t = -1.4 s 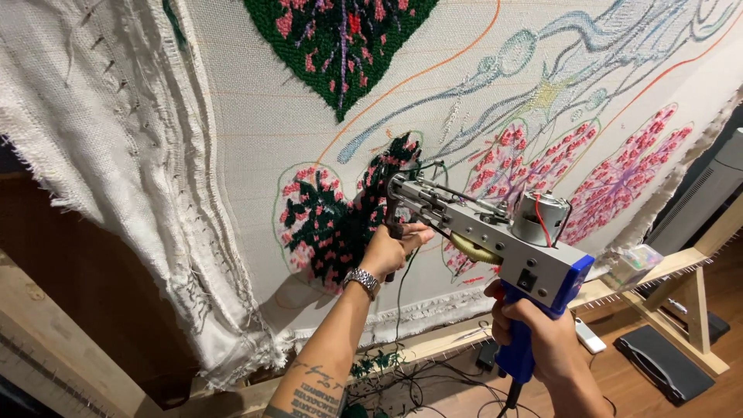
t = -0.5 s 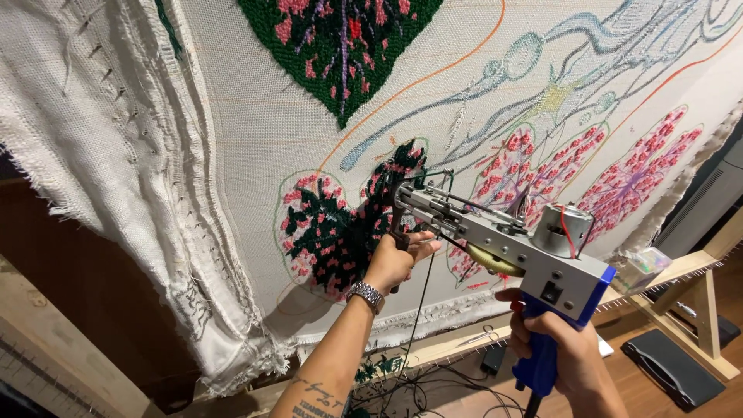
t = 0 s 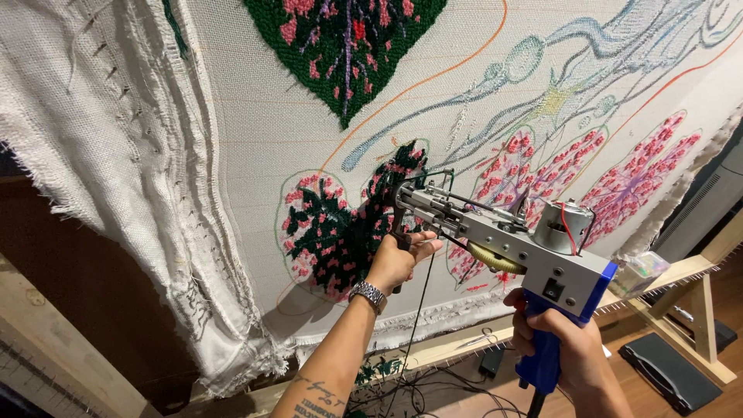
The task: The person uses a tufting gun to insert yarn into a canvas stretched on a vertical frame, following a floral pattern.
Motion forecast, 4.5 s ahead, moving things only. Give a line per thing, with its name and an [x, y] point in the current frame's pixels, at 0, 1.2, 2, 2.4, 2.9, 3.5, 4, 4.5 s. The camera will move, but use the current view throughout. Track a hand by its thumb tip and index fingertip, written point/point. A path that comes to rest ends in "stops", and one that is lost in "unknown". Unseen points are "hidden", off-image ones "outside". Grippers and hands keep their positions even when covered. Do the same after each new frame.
silver and blue tufting gun: [522, 253] [568, 273] [576, 276] [569, 271] [564, 270] [564, 270] [568, 270] [569, 267]
left hand: [437, 244]/[435, 240] [466, 261]/[459, 265] [385, 190]/[381, 188] [390, 203]/[375, 195] [371, 195]/[370, 194] [459, 262]/[450, 268] [459, 264]/[468, 262] [457, 260]/[466, 267]
right hand: [538, 318]/[510, 301] [599, 348]/[560, 323] [609, 352]/[574, 326] [602, 349]/[565, 323] [599, 349]/[560, 329] [595, 345]/[550, 319] [602, 344]/[559, 326] [593, 335]/[553, 317]

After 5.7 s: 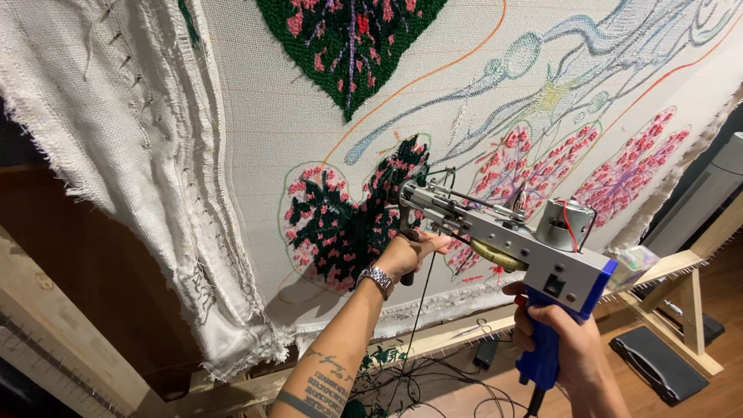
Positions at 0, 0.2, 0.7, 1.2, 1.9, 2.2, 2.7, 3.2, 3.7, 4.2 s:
silver and blue tufting gun: [522, 248] [512, 248] [507, 254] [515, 247] [571, 261] [569, 260] [554, 257] [547, 252] [505, 240] [507, 250]
left hand: [448, 240]/[445, 249] [441, 236]/[439, 248] [436, 236]/[431, 235] [440, 231]/[437, 230] [473, 248]/[471, 252] [470, 253]/[472, 251] [457, 250]/[463, 256] [458, 255]/[457, 263] [443, 235]/[440, 243] [439, 236]/[430, 246]
right hand: [535, 311]/[509, 293] [520, 309]/[499, 289] [512, 311]/[495, 301] [522, 309]/[503, 296] [594, 334]/[564, 317] [590, 331]/[559, 317] [574, 323]/[538, 304] [565, 319]/[532, 301] [514, 302]/[494, 286] [515, 310]/[499, 299]

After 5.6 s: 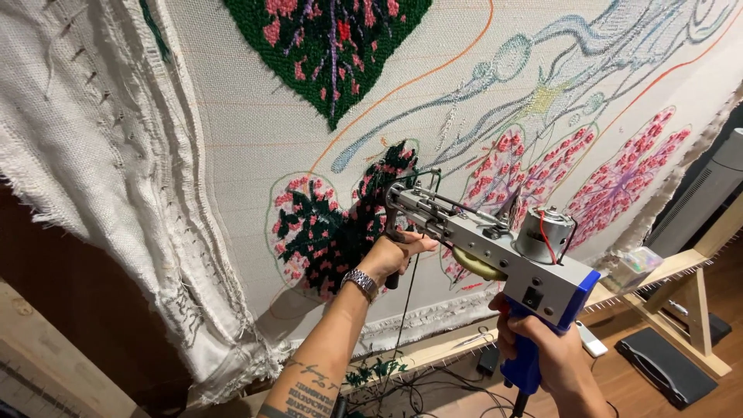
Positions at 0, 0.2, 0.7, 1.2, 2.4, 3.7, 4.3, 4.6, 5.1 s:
silver and blue tufting gun: [503, 258] [504, 256] [510, 253] [513, 254] [546, 263] [550, 286] [548, 291] stops
left hand: [434, 243]/[427, 249] [434, 245]/[429, 248] [434, 241]/[434, 248] [437, 241]/[433, 247] [455, 265]/[439, 276] [373, 199]/[380, 188] [376, 206]/[373, 194] [370, 201]/[367, 196] [367, 209]/[366, 201]
right hand: [516, 321]/[497, 306] [517, 319]/[496, 304] [522, 316]/[501, 305] [526, 317]/[503, 305] [575, 335]/[538, 312] [576, 358]/[554, 325] [576, 365]/[553, 327] stops

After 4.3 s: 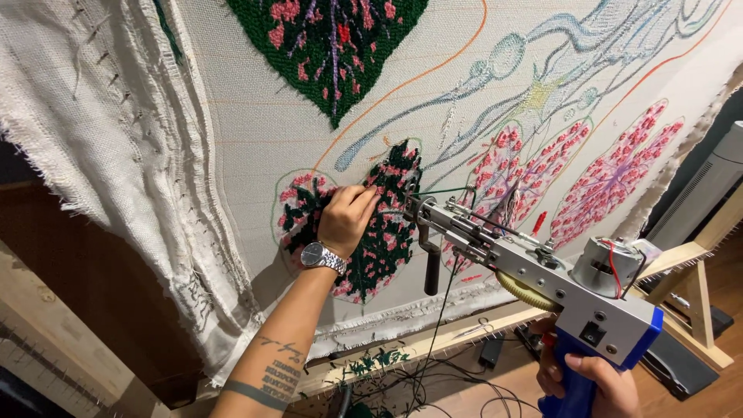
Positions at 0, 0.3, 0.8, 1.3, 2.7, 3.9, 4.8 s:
silver and blue tufting gun: [549, 283] [547, 283] [544, 284] [541, 279] [532, 259] [535, 270] [476, 245]
left hand: [377, 200]/[373, 189] [370, 196]/[367, 191] [367, 204]/[366, 196] [381, 220]/[375, 221] [443, 267]/[430, 275] [444, 260]/[436, 259] [416, 237]/[413, 239]
right hand: [578, 357]/[555, 320] [575, 356]/[552, 317] [574, 359]/[550, 319] [568, 353]/[546, 321] [556, 332]/[526, 309] [558, 348]/[527, 313] [482, 308]/[479, 293]

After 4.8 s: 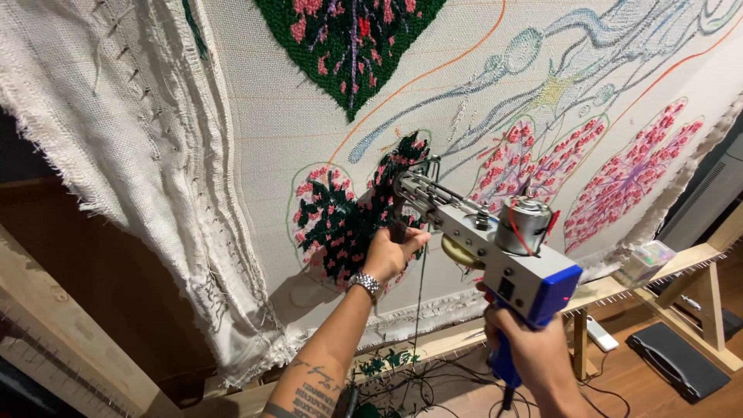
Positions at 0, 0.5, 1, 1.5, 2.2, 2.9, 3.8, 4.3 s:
silver and blue tufting gun: [488, 248] [521, 267] [538, 277] [510, 254] [493, 248] [539, 255] [591, 273] [633, 292]
left hand: [426, 238]/[423, 240] [424, 252]/[417, 256] [438, 261]/[429, 265] [426, 241]/[418, 246] [420, 229]/[413, 236] [438, 241]/[440, 220] [478, 259]/[490, 259] [500, 271]/[504, 278]
right hand: [494, 312]/[490, 297] [525, 335]/[502, 315] [549, 356]/[526, 325] [513, 320]/[497, 303] [500, 313]/[492, 300] [555, 328]/[532, 303] [621, 353]/[582, 320] [673, 383]/[622, 345]

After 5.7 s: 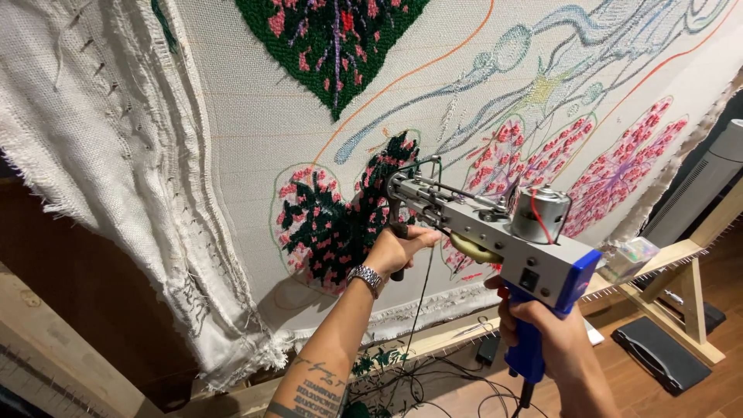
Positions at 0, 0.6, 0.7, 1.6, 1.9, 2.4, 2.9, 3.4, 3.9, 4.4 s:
silver and blue tufting gun: [500, 242] [489, 250] [492, 252] [505, 250] [504, 241] [565, 268] [485, 248] [322, 273] [305, 289] [321, 292]
left hand: [437, 237]/[437, 240] [431, 235]/[429, 240] [432, 235]/[429, 238] [438, 236]/[434, 238] [437, 230]/[431, 230] [460, 248]/[463, 249] [387, 263]/[399, 264] [254, 333]/[262, 329] [244, 353]/[244, 340] [253, 349]/[260, 343]
right hand: [519, 306]/[496, 287] [503, 314]/[494, 297] [505, 316]/[494, 300] [524, 315]/[503, 298] [522, 310]/[502, 290] [597, 346]/[563, 323] [575, 291]/[518, 265] [399, 194]/[400, 192] [392, 182]/[396, 182] [388, 188]/[397, 190]

